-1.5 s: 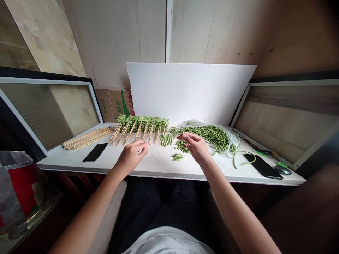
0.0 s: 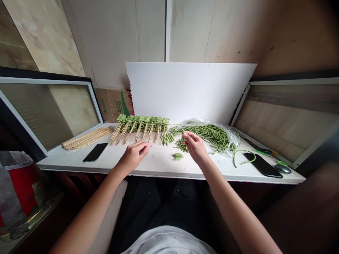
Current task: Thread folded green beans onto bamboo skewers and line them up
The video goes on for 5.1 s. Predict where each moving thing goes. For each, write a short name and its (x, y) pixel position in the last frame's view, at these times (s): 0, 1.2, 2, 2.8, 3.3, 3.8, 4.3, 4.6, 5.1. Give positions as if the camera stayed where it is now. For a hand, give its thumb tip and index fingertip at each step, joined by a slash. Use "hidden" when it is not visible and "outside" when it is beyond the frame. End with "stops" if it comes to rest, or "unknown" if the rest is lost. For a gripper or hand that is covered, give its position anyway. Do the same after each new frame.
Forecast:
short green bean piece: (184, 134) (181, 135) (179, 136) (174, 139) (173, 141) (171, 140) hidden hidden hidden
short green bean piece: hidden hidden hidden hidden hidden hidden (178, 153) (178, 147) (180, 137)
right hand: (184, 134)/(183, 134) (181, 136)/(180, 136) (180, 136)/(179, 137) (175, 139)/(175, 143) (173, 141)/(174, 143) (174, 142)/(173, 141) (178, 153)/(177, 154) (178, 147)/(177, 147) (182, 135)/(179, 137)

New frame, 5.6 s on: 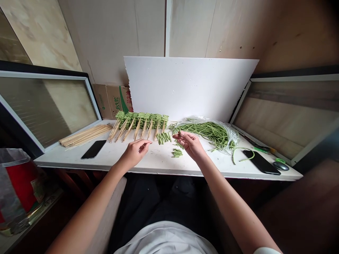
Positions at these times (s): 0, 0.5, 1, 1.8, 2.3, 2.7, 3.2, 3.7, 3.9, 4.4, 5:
short green bean piece: (179, 134) (179, 134) (180, 133) (178, 135) (176, 135) (178, 135) (174, 137) (173, 138) (173, 137) hidden hidden
right hand: (182, 132)/(178, 133) (182, 133)/(179, 134) (181, 133)/(179, 135) (179, 136)/(178, 136) (177, 137)/(177, 138) (179, 136)/(178, 136) (174, 138)/(174, 140) (174, 139)/(173, 140) (174, 139)/(173, 139) (181, 148)/(179, 150) (179, 144)/(179, 146)

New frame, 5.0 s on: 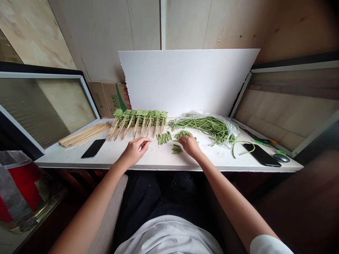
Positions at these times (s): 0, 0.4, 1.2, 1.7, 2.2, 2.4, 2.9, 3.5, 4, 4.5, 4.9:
short green bean piece: (180, 141) (178, 131) (177, 132) (175, 134) (172, 135) (172, 133) (171, 137) hidden hidden hidden hidden
short green bean piece: hidden hidden hidden hidden hidden hidden hidden hidden (177, 144) (177, 139) (177, 132)
right hand: (178, 140)/(178, 142) (181, 131)/(177, 131) (179, 130)/(176, 132) (178, 131)/(176, 134) (174, 134)/(174, 136) (174, 133)/(173, 134) (171, 139)/(170, 141) (178, 144)/(178, 145) (179, 144)/(176, 143) (177, 139)/(176, 139) (179, 131)/(176, 130)

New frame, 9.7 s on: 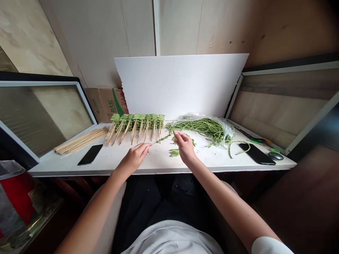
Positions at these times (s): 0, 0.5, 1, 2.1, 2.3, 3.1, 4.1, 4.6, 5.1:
short green bean piece: hidden hidden hidden hidden (177, 144) (175, 133) stops
right hand: (175, 132)/(173, 133) (174, 134)/(173, 136) (172, 134)/(172, 136) (173, 138)/(171, 139) (176, 146)/(175, 147) (176, 133)/(175, 135) (176, 131)/(174, 133) (176, 132)/(176, 135) (175, 134)/(175, 136)

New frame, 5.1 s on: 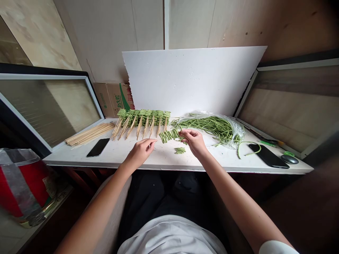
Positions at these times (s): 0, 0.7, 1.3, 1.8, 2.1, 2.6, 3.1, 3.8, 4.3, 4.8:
short green bean piece: (181, 132) (180, 134) (181, 130) (181, 132) (179, 134) (176, 137) (174, 138) hidden hidden hidden
short green bean piece: hidden hidden hidden hidden hidden hidden hidden hidden (182, 148) (183, 128)
left hand: (153, 144)/(158, 142) (153, 143)/(157, 142) (154, 145)/(156, 145) (153, 144)/(155, 146) (146, 144)/(152, 146) (140, 144)/(150, 144) (139, 143)/(149, 143) (139, 143)/(148, 142) stops
right hand: (182, 131)/(182, 133) (181, 131)/(180, 134) (183, 130)/(183, 132) (182, 134)/(183, 135) (179, 135)/(182, 139) (175, 138)/(177, 141) (174, 141)/(175, 143) (181, 147)/(181, 146) (180, 150)/(181, 148) (184, 130)/(182, 130)

